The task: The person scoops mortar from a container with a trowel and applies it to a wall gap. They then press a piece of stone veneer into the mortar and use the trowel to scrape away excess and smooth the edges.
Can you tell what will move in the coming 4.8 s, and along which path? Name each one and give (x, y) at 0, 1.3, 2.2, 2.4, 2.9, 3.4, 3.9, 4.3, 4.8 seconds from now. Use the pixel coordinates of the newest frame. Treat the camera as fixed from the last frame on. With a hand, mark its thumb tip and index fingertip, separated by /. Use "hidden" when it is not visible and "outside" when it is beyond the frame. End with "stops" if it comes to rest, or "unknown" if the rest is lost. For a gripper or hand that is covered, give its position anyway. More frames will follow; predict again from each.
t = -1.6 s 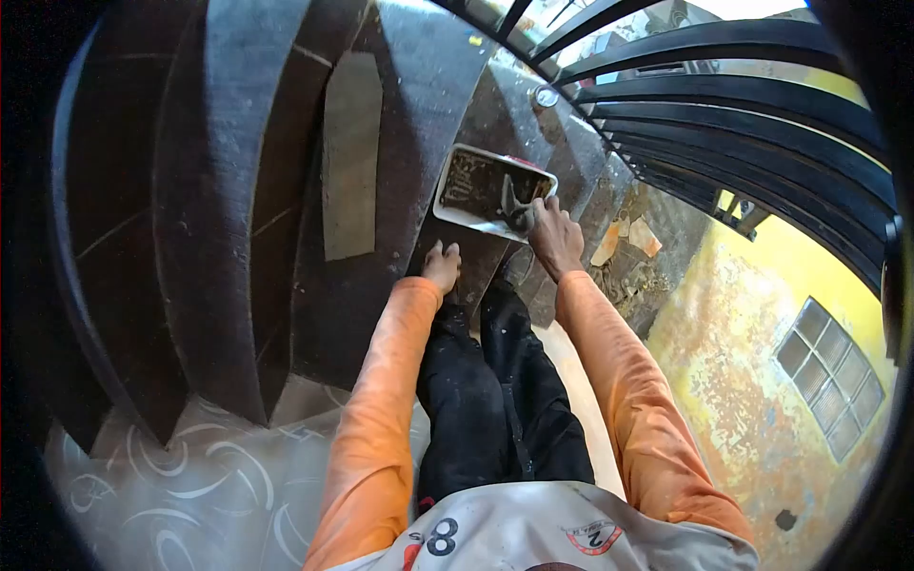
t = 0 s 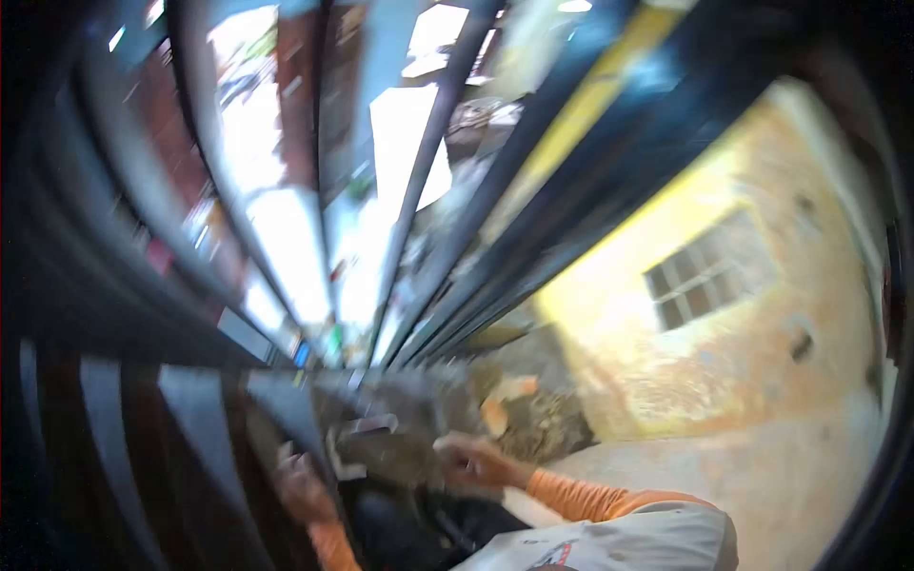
pointed metal trowel: (400, 457) (813, 216) (768, 279) (798, 205) (798, 247) (806, 217) (811, 203) (811, 221) (806, 225)
left hand: (306, 465)/(292, 455) (236, 190)/(164, 164) (233, 193)/(159, 172) (234, 193)/(162, 171) (242, 192)/(165, 168) (240, 195)/(161, 170) (238, 203)/(161, 183) (234, 201)/(160, 178) (237, 197)/(162, 174)
right hand: (444, 471)/(435, 449) (803, 248)/(786, 247) (774, 308)/(771, 309) (800, 260)/(804, 265) (777, 299)/(765, 296) (795, 248)/(768, 254) (804, 226)/(779, 240) (800, 239)/(777, 243) (802, 250)/(776, 260)

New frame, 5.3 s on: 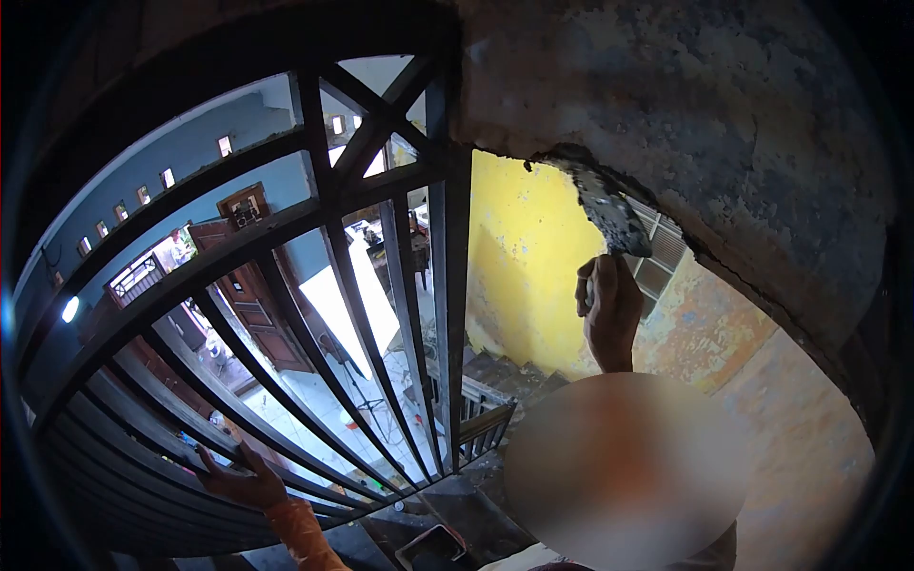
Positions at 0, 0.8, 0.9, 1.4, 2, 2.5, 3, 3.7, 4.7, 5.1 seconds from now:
pointed metal trowel: (617, 224) (606, 217) (627, 233) (577, 251) (670, 224) (562, 268) (667, 345) (610, 209) (685, 286) (602, 227)
right hand: (606, 258)/(585, 280) (594, 258)/(578, 276) (606, 272)/(583, 289) (511, 314)/(513, 295) (607, 324)/(571, 309) (558, 321)/(531, 327) (624, 354)/(597, 351) (603, 251)/(600, 276) (634, 303)/(606, 309) (581, 248)/(568, 279)

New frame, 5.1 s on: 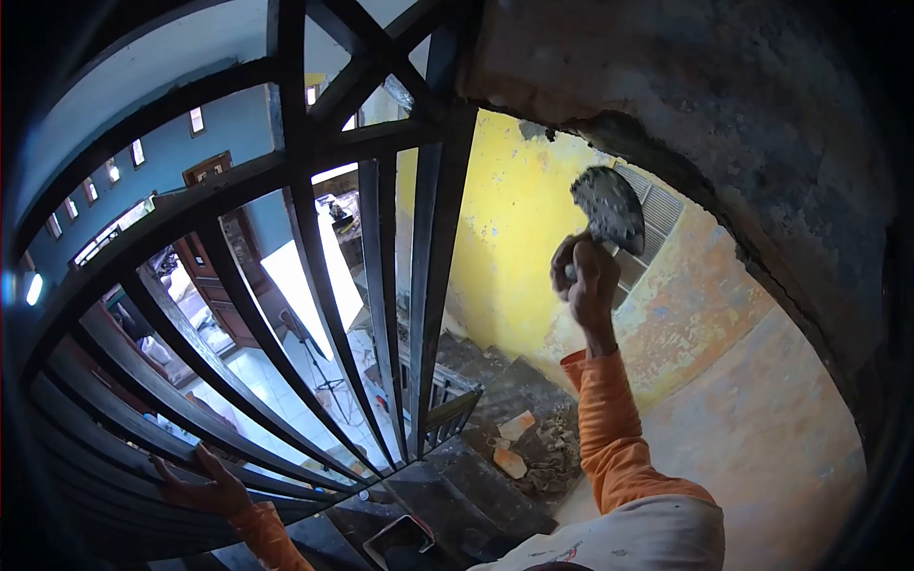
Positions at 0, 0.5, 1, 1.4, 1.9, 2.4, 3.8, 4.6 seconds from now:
pointed metal trowel: (610, 214) (661, 240) (614, 192) (576, 223) (565, 175) (574, 195) (605, 223) (624, 203)
right hand: (586, 235)/(566, 268) (648, 240)/(633, 271) (598, 231)/(581, 270) (561, 251)/(541, 289) (550, 209)/(532, 245) (554, 229)/(535, 268) (593, 246)/(581, 284) (606, 241)/(586, 271)

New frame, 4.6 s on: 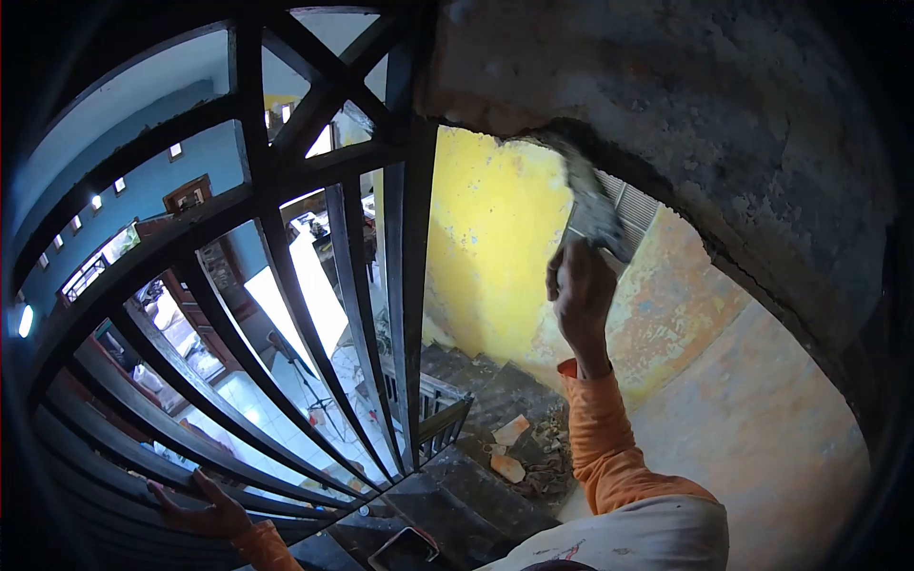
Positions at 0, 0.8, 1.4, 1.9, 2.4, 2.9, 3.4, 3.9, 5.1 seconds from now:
pointed metal trowel: (591, 207) (632, 247) (574, 288) (660, 206) (641, 262) (568, 510) (494, 203) (511, 201) (484, 183)
right hand: (575, 246)/(558, 276) (614, 274)/(585, 305) (571, 303)/(561, 336) (615, 218)/(595, 242) (603, 284)/(580, 306) (575, 519)/(586, 516) (484, 294)/(492, 275) (471, 284)/(481, 261) (475, 255)/(482, 227)

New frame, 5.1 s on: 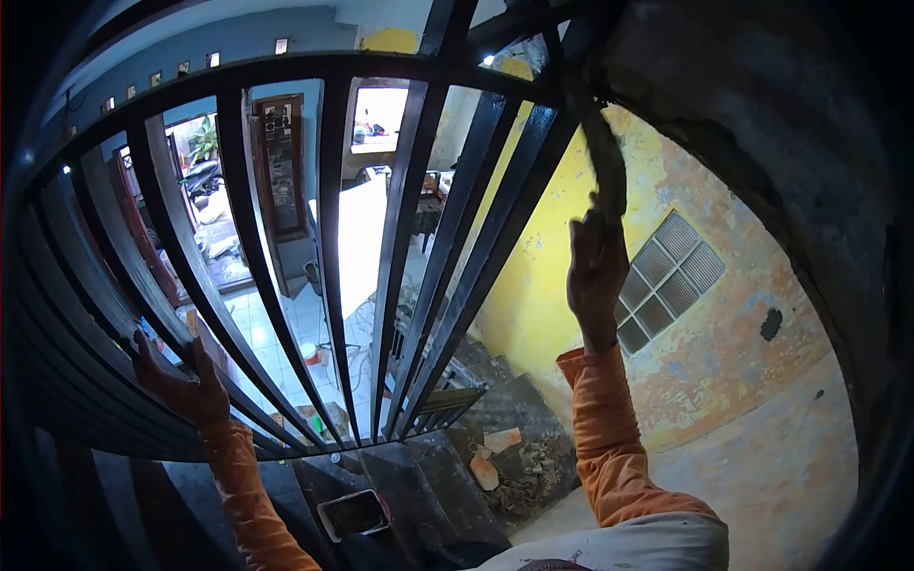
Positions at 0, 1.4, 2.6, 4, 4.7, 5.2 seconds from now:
pointed metal trowel: (607, 168) (501, 401) (364, 521) (343, 511) (627, 197) (608, 207)
left hand: (192, 339)/(140, 332) (189, 339)/(138, 335) (365, 541)/(362, 546) (355, 536)/(346, 529) (387, 526)/(375, 516) (384, 517)/(373, 508)
right hand: (577, 230)/(590, 208) (498, 430)/(498, 436) (368, 508)/(371, 505) (388, 518)/(368, 503) (642, 257)/(651, 239) (614, 276)/(620, 258)

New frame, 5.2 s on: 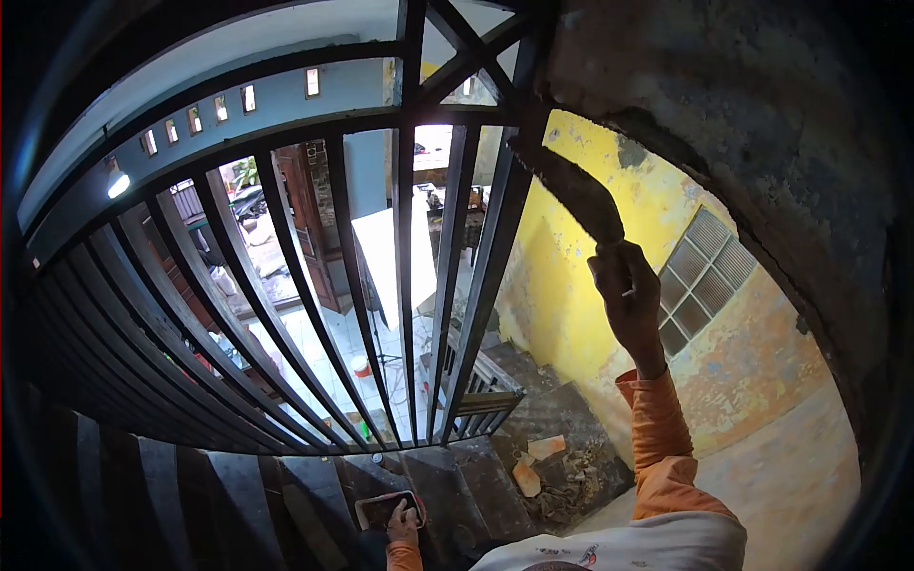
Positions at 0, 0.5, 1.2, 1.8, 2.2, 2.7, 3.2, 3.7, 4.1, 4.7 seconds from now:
pointed metal trowel: (588, 204) (506, 361) (469, 465) (488, 480) (463, 476) (454, 488) (445, 484) (442, 482) (442, 480) (435, 478)
left hand: (413, 508)/(403, 500) (504, 455)/(495, 430) (476, 506)/(478, 493) (482, 527)/(481, 518) (465, 510)/(462, 504) (452, 513)/(450, 505) (441, 509)/(439, 507) (440, 508)/(437, 501) (439, 507)/(436, 502) (433, 502)/(430, 498)
right hand: (599, 267)/(606, 250) (521, 431)/(525, 408) (461, 465)/(435, 423) (500, 409)/(487, 400) (521, 410)/(513, 409) (515, 293)/(483, 266) (539, 113)/(513, 91) (560, 111)/(520, 81) (561, 118)/(532, 92) (555, 120)/(534, 103)

